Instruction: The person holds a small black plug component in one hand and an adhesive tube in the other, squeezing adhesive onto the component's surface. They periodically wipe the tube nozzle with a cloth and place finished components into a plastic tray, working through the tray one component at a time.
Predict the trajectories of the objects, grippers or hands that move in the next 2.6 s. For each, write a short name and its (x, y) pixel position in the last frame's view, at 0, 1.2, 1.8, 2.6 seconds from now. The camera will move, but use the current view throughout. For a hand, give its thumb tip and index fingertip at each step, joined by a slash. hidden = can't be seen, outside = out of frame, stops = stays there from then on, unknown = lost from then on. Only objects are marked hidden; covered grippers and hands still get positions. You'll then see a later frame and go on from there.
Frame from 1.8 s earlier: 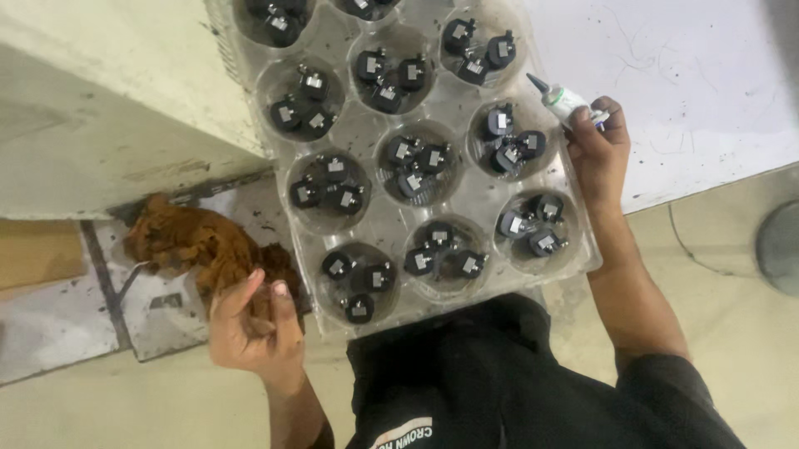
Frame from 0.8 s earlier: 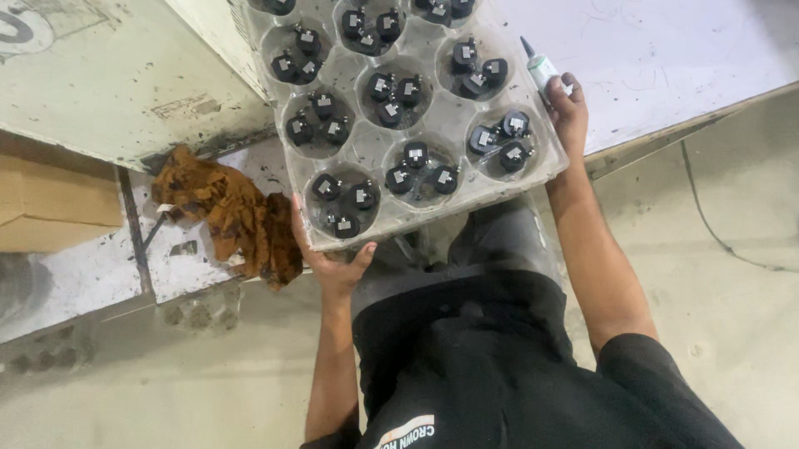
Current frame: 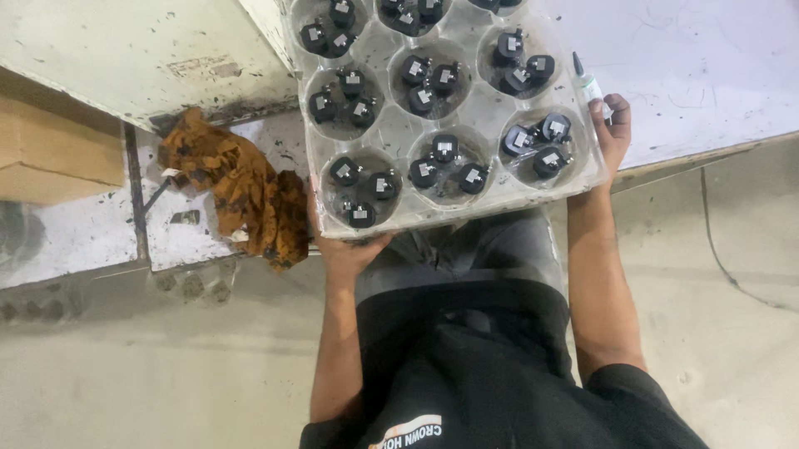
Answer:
clear plastic tray of black plugs: (431, 87) (465, 148) (464, 147) (454, 129)
white adhesive tube with dark nozzle: (591, 91) hidden hidden (608, 103)
left hand: (399, 232)/(317, 182) (388, 236)/(324, 197) (369, 240)/(325, 192) (410, 236)/(321, 187)
right hand: (600, 100)/(608, 100) (604, 104)/(625, 83) (604, 106)/(624, 88) (604, 93)/(616, 88)

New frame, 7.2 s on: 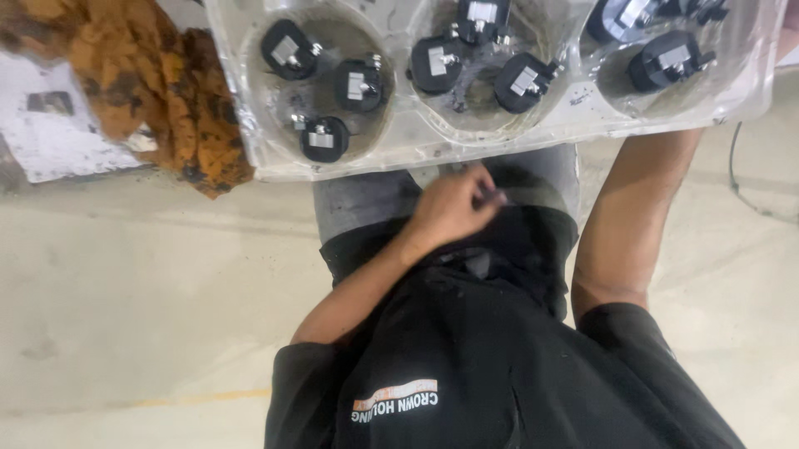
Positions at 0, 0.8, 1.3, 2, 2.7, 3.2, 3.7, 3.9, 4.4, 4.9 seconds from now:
left hand: (498, 196)/(484, 186) (495, 135)/(481, 114) (479, 171)/(477, 156) (478, 170)/(474, 156) (484, 155)/(484, 144) (484, 159)/(486, 139) (486, 157)/(486, 137) stops

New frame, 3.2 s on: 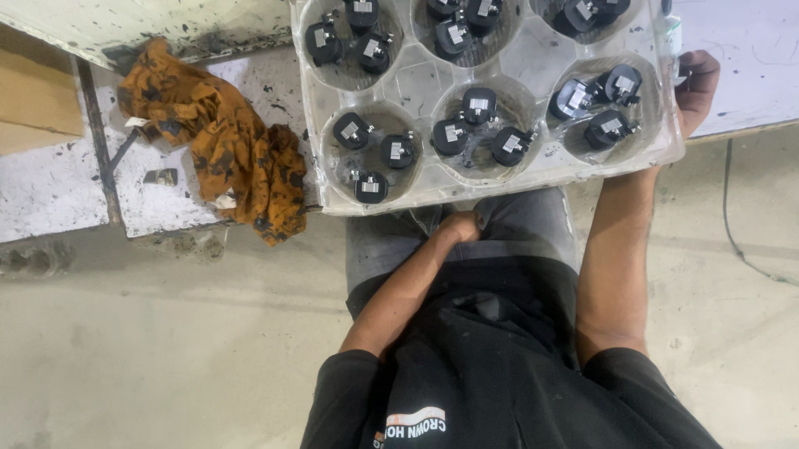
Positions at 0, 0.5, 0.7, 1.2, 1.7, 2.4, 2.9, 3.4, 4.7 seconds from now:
white adhesive tube with dark nozzle: (672, 35) (671, 35) (670, 37) (665, 41) (659, 44) stops
right hand: (661, 43)/(699, 41) (658, 45)/(698, 40) (656, 44)/(698, 40) (663, 42)/(688, 47) (665, 45)/(686, 48) stops

